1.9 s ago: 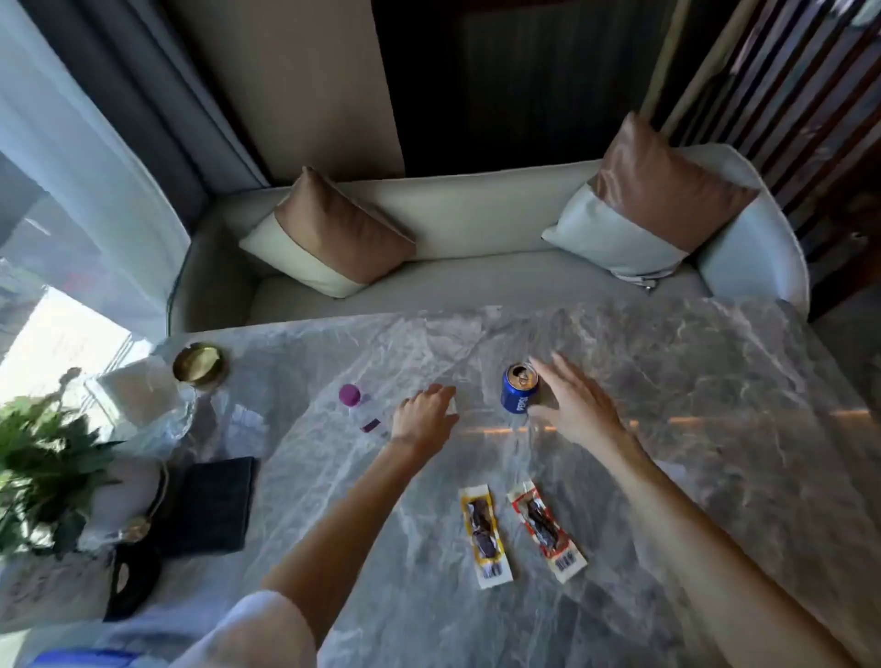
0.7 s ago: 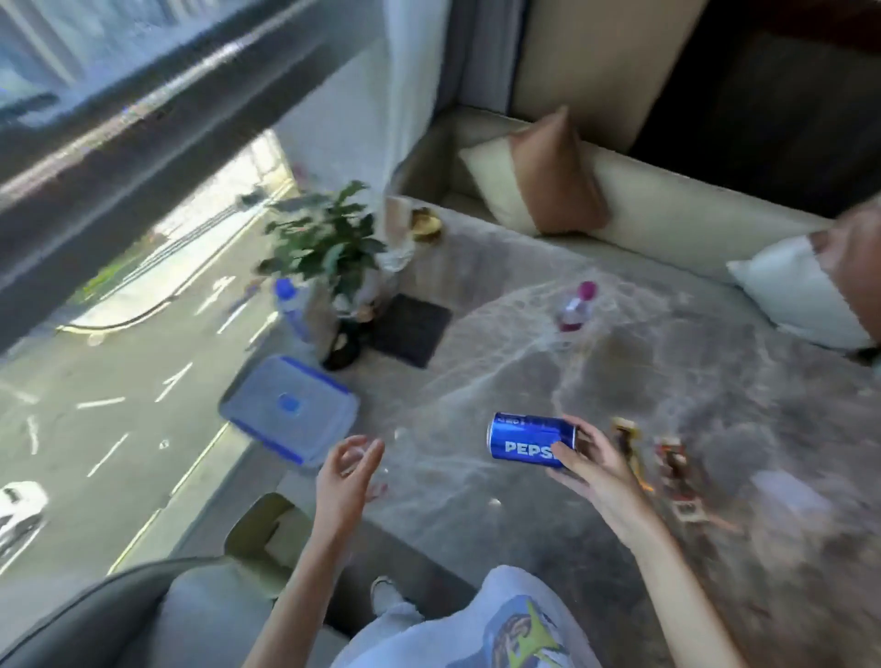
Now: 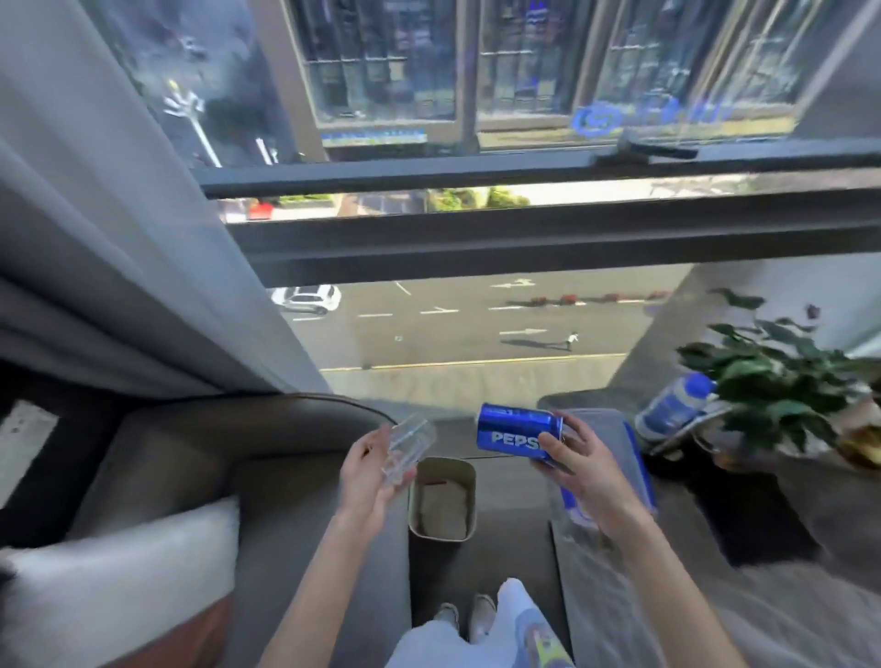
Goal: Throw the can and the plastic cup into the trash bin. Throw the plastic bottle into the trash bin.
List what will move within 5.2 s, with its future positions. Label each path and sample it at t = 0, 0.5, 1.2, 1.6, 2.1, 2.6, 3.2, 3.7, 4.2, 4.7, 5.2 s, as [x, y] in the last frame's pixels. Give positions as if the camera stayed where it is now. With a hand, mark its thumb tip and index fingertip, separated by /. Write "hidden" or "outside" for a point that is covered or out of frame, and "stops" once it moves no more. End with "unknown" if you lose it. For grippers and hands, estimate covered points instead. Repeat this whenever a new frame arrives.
blue Pepsi can: [519, 431] [471, 447] [457, 506] [455, 507] [448, 521] stops
clear plastic cup: [407, 448] [395, 460] [433, 497] [427, 511] hidden hidden hidden hidden hidden hidden hidden
left hand: [388, 429]/[394, 436] [379, 452]/[395, 470] [425, 490]/[435, 498] [432, 495]/[423, 507] [439, 505]/[435, 484] [471, 551]/[464, 526] outside outside outside outside outside
right hand: [543, 437]/[550, 413] [475, 441]/[490, 435] [451, 498]/[458, 502] [442, 509]/[454, 491] [450, 519]/[459, 496] [483, 582]/[491, 548] outside outside outside outside outside

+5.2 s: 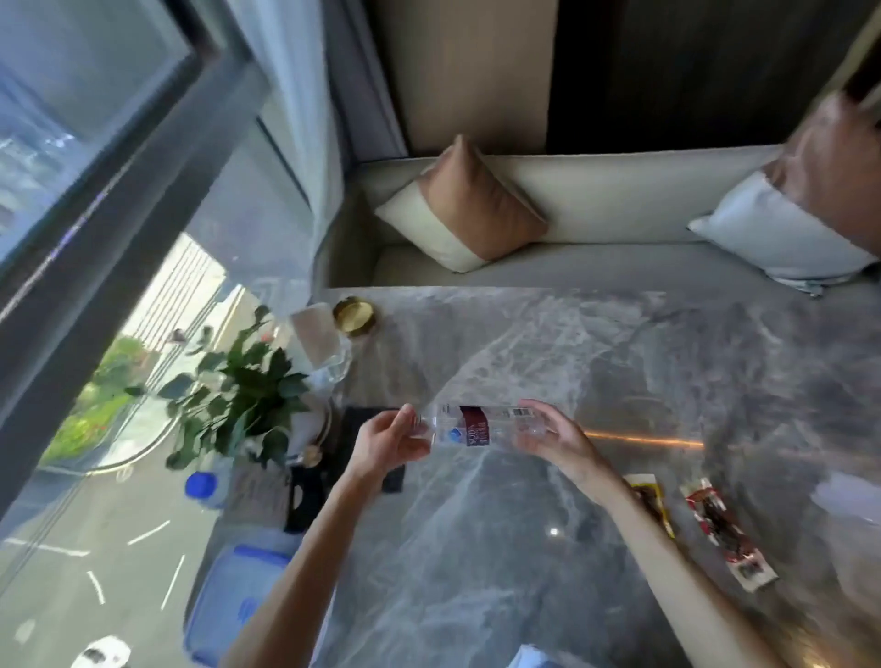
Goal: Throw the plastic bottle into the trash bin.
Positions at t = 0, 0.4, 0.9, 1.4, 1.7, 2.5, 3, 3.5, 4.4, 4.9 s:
clear bottle with purple cap: [475, 426] [255, 605] outside outside outside outside outside outside stops
left hand: [411, 409]/[418, 421] outside outside outside outside outside outside outside outside outside/[558, 649]
right hand: [510, 439]/[516, 404] [259, 635]/[282, 564] outside outside outside outside outside outside outside/[444, 626] outside

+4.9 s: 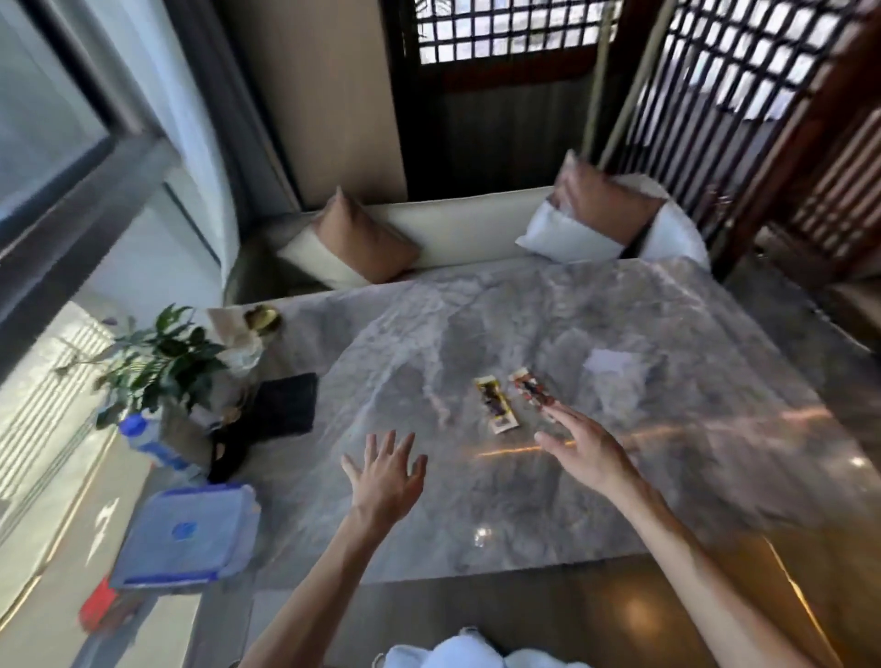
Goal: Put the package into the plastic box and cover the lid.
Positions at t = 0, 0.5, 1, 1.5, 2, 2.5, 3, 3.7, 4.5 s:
clear plastic box with blue clips: [187, 536] [187, 536] [187, 536] [191, 535] [311, 495] [452, 489] [456, 494] [453, 493] [449, 490]
clear box lid with blue label: [183, 530] [183, 530] [183, 530] [189, 530] [308, 490] [450, 484] [454, 486] [452, 484] [448, 481]
left hand: [423, 452]/[410, 430] [337, 470]/[326, 456] [122, 537]/[125, 541] [101, 548]/[115, 557] [243, 502]/[250, 511] [408, 461]/[406, 440] [420, 499]/[426, 502] [408, 501]/[420, 502] [412, 510]/[424, 509]
right hand: [537, 440]/[543, 414] [442, 439]/[446, 415] [251, 461]/[266, 439] [197, 491]/[224, 486] [329, 449]/[339, 448] [492, 513]/[492, 510] [485, 480]/[487, 488] [484, 482]/[484, 492] [475, 470]/[484, 461]

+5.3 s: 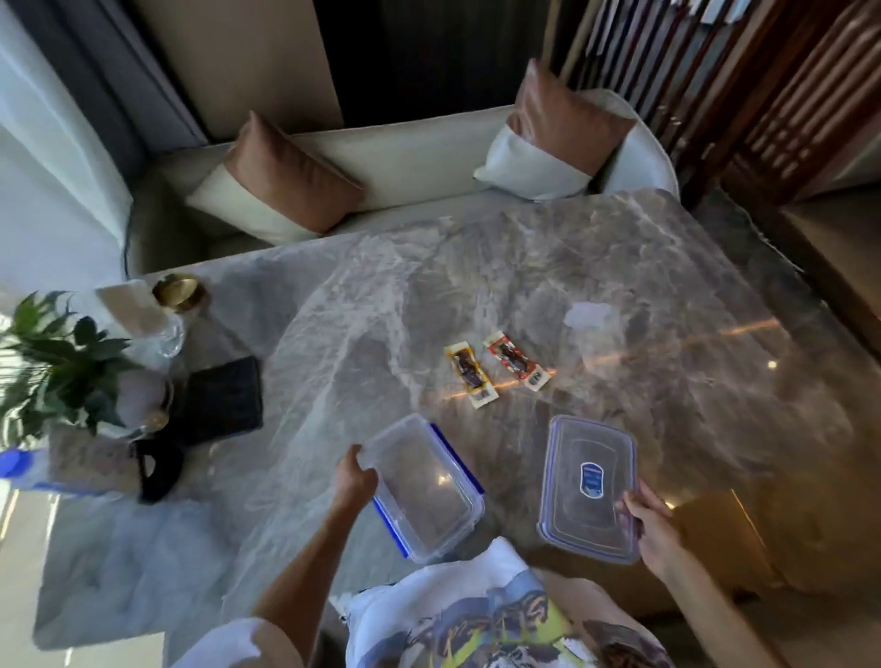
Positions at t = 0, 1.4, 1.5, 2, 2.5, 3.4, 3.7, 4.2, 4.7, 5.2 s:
clear plastic box with blue clips: [420, 488] [355, 508] stops
clear box lid with blue label: [591, 483] [441, 474] stops
red snack package: [516, 361] [516, 361] [516, 361] [516, 361] [516, 361] [518, 358] [511, 356] [479, 371] [507, 381] [458, 385]
yellow snack package: [471, 373] [471, 373] [471, 373] [471, 373] [471, 373] [471, 373] [471, 373] [471, 383] [507, 386] [429, 434]
left hand: [367, 478]/[362, 452] [291, 545]/[292, 526] [291, 542]/[292, 524] [280, 504]/[262, 482] [431, 348]/[434, 350] [499, 334]/[494, 331] [492, 327]/[489, 335] [464, 340]/[460, 345] [473, 383]/[478, 376] [425, 387]/[431, 386]
right hand: [621, 503]/[630, 483] [470, 492]/[486, 467] [469, 492]/[486, 467] [487, 471]/[498, 459] [558, 388]/[554, 386] [542, 372]/[539, 385] [525, 378]/[528, 385] [481, 401]/[483, 398] [538, 392]/[540, 389] [493, 385]/[492, 378]

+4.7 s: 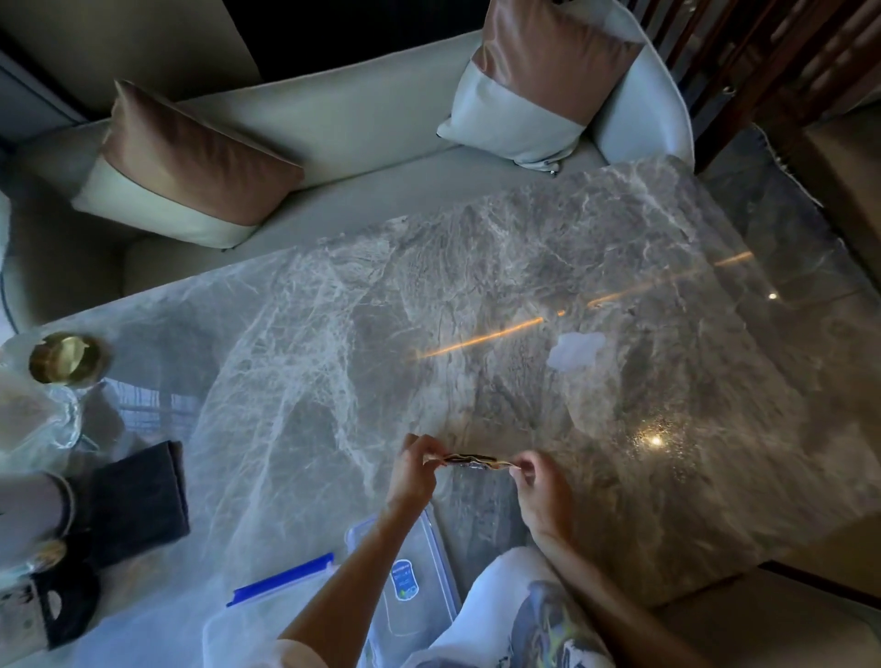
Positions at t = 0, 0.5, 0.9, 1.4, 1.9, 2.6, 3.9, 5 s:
clear box lid with blue label: [405, 580] [405, 580] [405, 580] [405, 580] [405, 580] [405, 580] [405, 583] [307, 537]
red snack package: [475, 460] [413, 493] [289, 608] [297, 621] [313, 607] stops
yellow snack package: [475, 466] [379, 557] [277, 655] hidden hidden hidden hidden hidden
left hand: [434, 468]/[440, 458] [367, 511]/[374, 510] [214, 655]/[228, 660] outside [242, 662]/[256, 656] outside/[265, 660] [292, 596]/[300, 552] [210, 573]/[198, 554]
right hand: [513, 473]/[515, 468] [452, 498]/[451, 489] [317, 613]/[312, 606] [304, 646]/[315, 630] [310, 645]/[322, 627] [308, 657]/[311, 632] [438, 617]/[424, 634] [351, 586]/[366, 544]

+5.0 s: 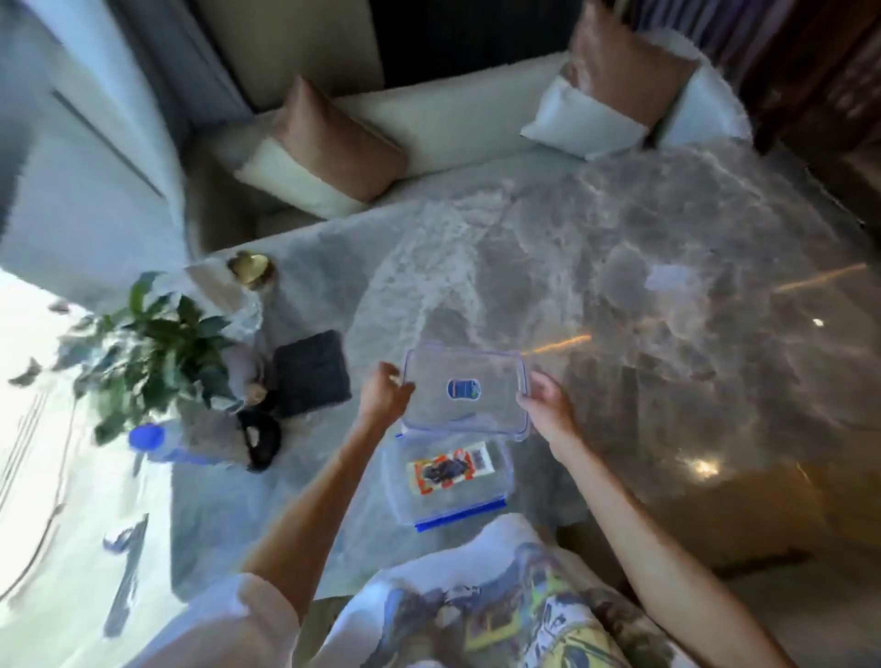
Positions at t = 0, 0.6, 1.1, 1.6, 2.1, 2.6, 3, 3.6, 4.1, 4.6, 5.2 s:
clear plastic box with blue clips: [449, 477] [449, 477] [449, 477] [449, 477] [448, 482] [452, 480] [449, 479] [447, 474] [447, 477] [444, 479] [251, 544]
clear box lid with blue label: [464, 390] [446, 468] [445, 469] [445, 468] [446, 477] [447, 473] [448, 472] [447, 468] [445, 473] [442, 475] [250, 538]
red snack package: [450, 468] [450, 468] [450, 468] [450, 468] [455, 479] [456, 475] [458, 473] [455, 475] [447, 476] [443, 478] [253, 542]
left hand: [409, 387]/[394, 379] [393, 480]/[380, 474] [396, 485]/[378, 461] [427, 442]/[422, 411] [427, 443]/[432, 424] [425, 448]/[433, 417] [447, 544]/[447, 475] [440, 528]/[449, 472] [403, 492]/[393, 480] [401, 499]/[402, 501] [199, 574]/[204, 572]
right hand: [520, 403]/[524, 381] [497, 458]/[502, 436] [502, 461]/[495, 417] [468, 470]/[455, 425] [475, 479]/[466, 426] [478, 486]/[501, 497] [477, 482]/[500, 492] [490, 520]/[486, 456] [502, 462]/[511, 442] [487, 464]/[487, 468] [300, 531]/[307, 522]

